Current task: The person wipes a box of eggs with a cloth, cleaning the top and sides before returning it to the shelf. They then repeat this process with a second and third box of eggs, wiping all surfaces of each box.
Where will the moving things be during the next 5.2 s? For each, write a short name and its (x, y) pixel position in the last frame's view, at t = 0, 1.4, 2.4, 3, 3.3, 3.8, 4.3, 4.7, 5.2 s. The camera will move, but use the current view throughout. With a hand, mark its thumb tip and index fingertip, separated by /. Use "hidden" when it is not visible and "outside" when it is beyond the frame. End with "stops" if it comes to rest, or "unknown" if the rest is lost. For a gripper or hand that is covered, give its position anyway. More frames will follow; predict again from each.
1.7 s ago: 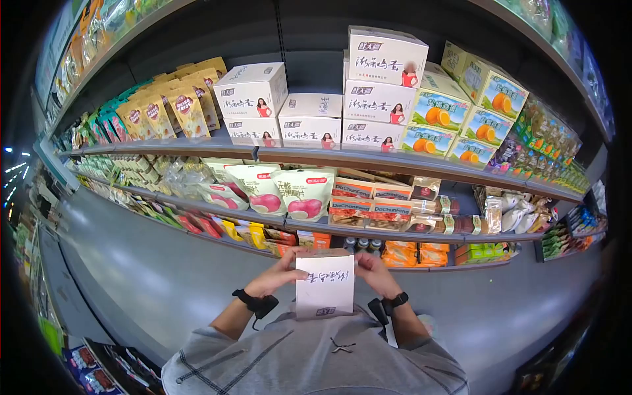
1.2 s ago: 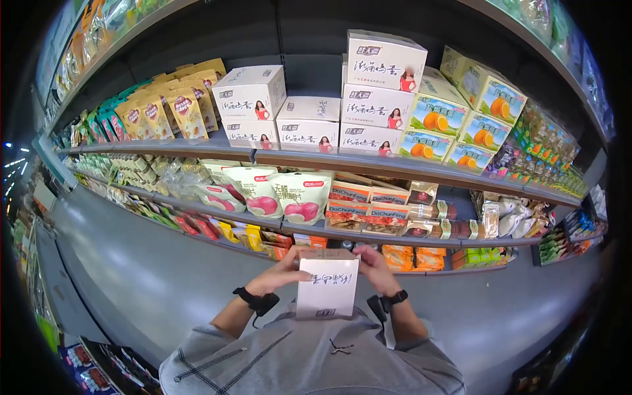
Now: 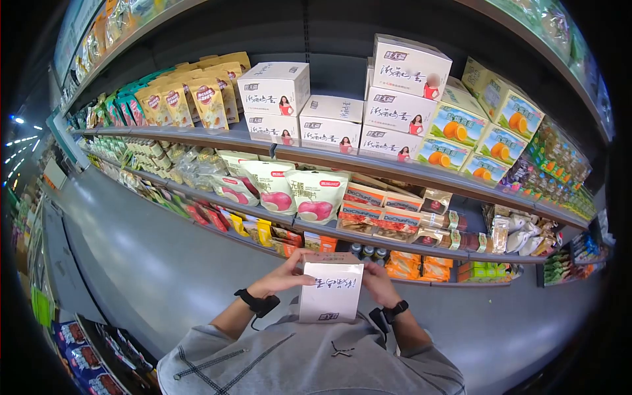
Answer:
white egg box: (331, 288) (312, 287) (258, 277) (259, 268) (242, 266) (246, 272) (257, 265) (262, 258) (261, 268)
small white cloth: hidden (355, 272) (297, 270) (303, 234) (260, 235) (253, 243) (254, 240) (283, 232) (270, 246)
left hand: (314, 283)/(315, 253) (299, 280)/(295, 254) (246, 272)/(236, 254) (249, 270)/(240, 242) (236, 274)/(226, 240) (241, 277)/(234, 244) (255, 272)/(248, 233) (262, 267)/(253, 227) (261, 277)/(257, 234)
right hand: (357, 274)/(354, 268) (347, 281)/(346, 273) (296, 278)/(296, 272) (307, 235)/(305, 228) (266, 231)/(260, 233) (261, 240)/(253, 240) (260, 236)/(253, 235) (291, 233)/(281, 230) (276, 249)/(271, 243)

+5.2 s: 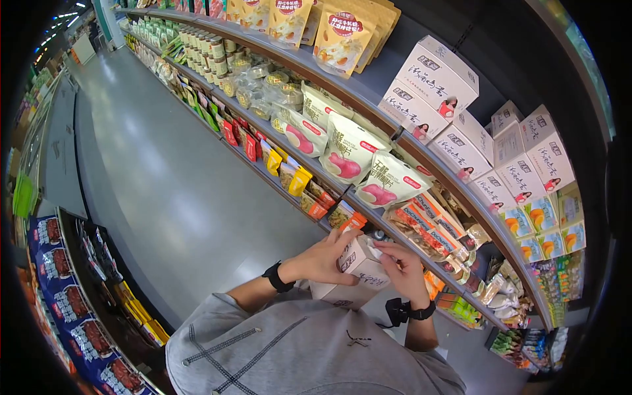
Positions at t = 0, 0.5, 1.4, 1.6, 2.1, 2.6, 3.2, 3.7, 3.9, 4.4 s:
white egg box: (355, 272) (361, 269) (383, 271) (385, 274) (387, 272) (368, 267) (330, 260) (332, 260) (339, 261) (337, 259)
small white cloth: (375, 251) (374, 251) (402, 257) (393, 256) (398, 252) (398, 253) (360, 267) (363, 265) hidden hidden
left hand: (353, 282)/(360, 229) (357, 288)/(361, 223) (364, 295)/(378, 229) (366, 300)/(387, 234) (366, 300)/(384, 234) (352, 283)/(364, 236) (316, 255)/(311, 227) (319, 254)/(315, 224) (328, 257)/(326, 225) (325, 257)/(323, 224)
right hand: (382, 258)/(378, 248) (382, 261)/(378, 250) (405, 261)/(404, 254) (398, 261)/(396, 249) (401, 262)/(399, 248) (401, 263)/(396, 260) (360, 272)/(356, 276) (364, 264)/(358, 274) (378, 243)/(361, 244) (376, 252)/(347, 267)

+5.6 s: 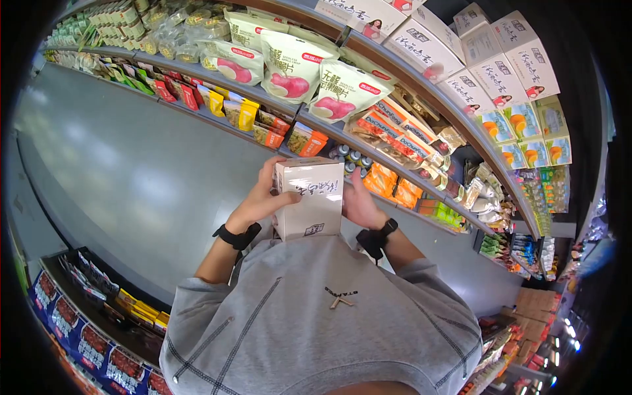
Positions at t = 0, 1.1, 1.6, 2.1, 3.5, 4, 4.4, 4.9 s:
white egg box: (310, 198) (302, 194) (331, 156) (318, 214) (304, 208) (303, 199) stops
small white cloth: hidden hidden hidden (353, 179) (343, 171) (344, 188) hidden hidden
left hand: (294, 198)/(283, 159) (286, 186)/(272, 160) (289, 161)/(279, 147) (298, 194)/(301, 178) (277, 192)/(281, 183) (275, 185)/(276, 182) stops
right hand: (354, 168)/(317, 179) (337, 188)/(308, 197) (364, 154)/(350, 149) (349, 187)/(343, 168) (341, 184)/(341, 156) (347, 191)/(333, 178) (338, 186)/(334, 163) (346, 182)/(323, 178)

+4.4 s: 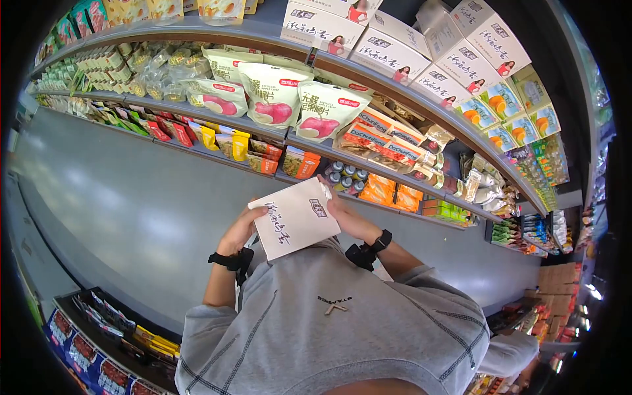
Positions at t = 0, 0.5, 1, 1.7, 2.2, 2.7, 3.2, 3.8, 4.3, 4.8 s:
white egg box: (294, 217) (294, 216) (293, 212) outside outside outside outside outside stops
small white cloth: hidden hidden hidden (440, 59) hidden hidden hidden (389, 46) hidden hidden
left hand: (265, 208)/(270, 203) (264, 208)/(271, 201) (263, 204)/(272, 201) outside outside (261, 32)/(254, 24) (210, 247)/(212, 249) (220, 256)/(221, 257) (247, 237)/(250, 238) (247, 219)/(251, 218)
right hand: (324, 200)/(320, 179) (334, 196)/(314, 195) (329, 197)/(309, 205) (468, 27)/(436, 27) outside outside outside (393, 51)/(398, 25) (396, 51)/(395, 12) (401, 39)/outside

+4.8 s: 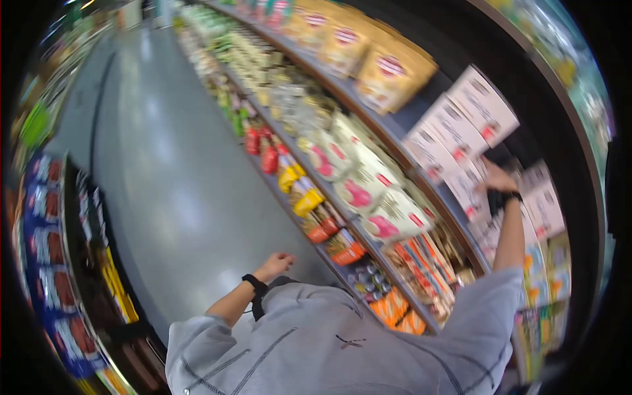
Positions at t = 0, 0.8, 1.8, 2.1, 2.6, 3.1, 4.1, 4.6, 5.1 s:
white egg box: (472, 188) (444, 227) (265, 226) (241, 252) (263, 279) (254, 309) (250, 305) (265, 295) (282, 324)
small white cloth: hidden (459, 250) (273, 224) (256, 252) (310, 256) (300, 280) (307, 266) (306, 277) (306, 287)
left hand: (292, 258)/(294, 259) (424, 215)/(440, 231) (243, 243)/(247, 227) (221, 288)/(225, 265) (259, 339)/(262, 300) (256, 377)/(251, 336) (262, 375)/(251, 335) (271, 359)/(251, 328) (302, 361)/(247, 361)
right hand: (482, 189)/(487, 152) (446, 270)/(461, 204) (276, 262)/(267, 225) (276, 277)/(259, 264) (331, 268)/(321, 259) (312, 277)/(300, 273) (312, 266)/(300, 263) (302, 265)/(291, 260) (307, 286)/(297, 287)

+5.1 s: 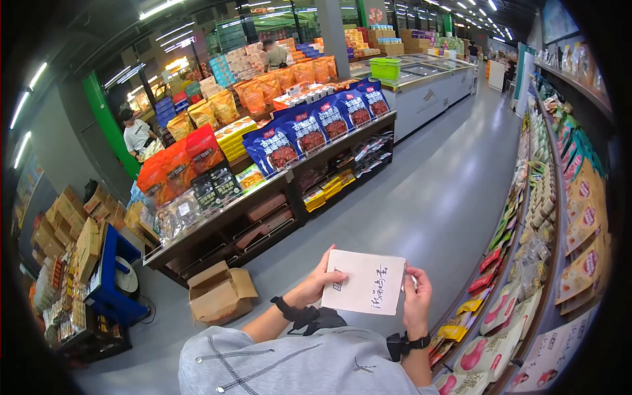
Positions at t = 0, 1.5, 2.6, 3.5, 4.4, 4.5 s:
white egg box: (363, 281) (359, 320) (360, 309) (373, 316) stops
small white cloth: (407, 276) (399, 306) (401, 306) (409, 308) (408, 295) (409, 299)
left hand: (346, 274)/(335, 248) (341, 319)/(344, 282) (348, 312)/(350, 267) (371, 319)/(395, 278) (372, 325)/(399, 284) (372, 323)/(398, 282)
right hand: (408, 276)/(406, 270) (395, 304)/(391, 303) (395, 307)/(392, 304) (405, 310)/(403, 301) (406, 297)/(405, 289) (406, 301)/(406, 292)

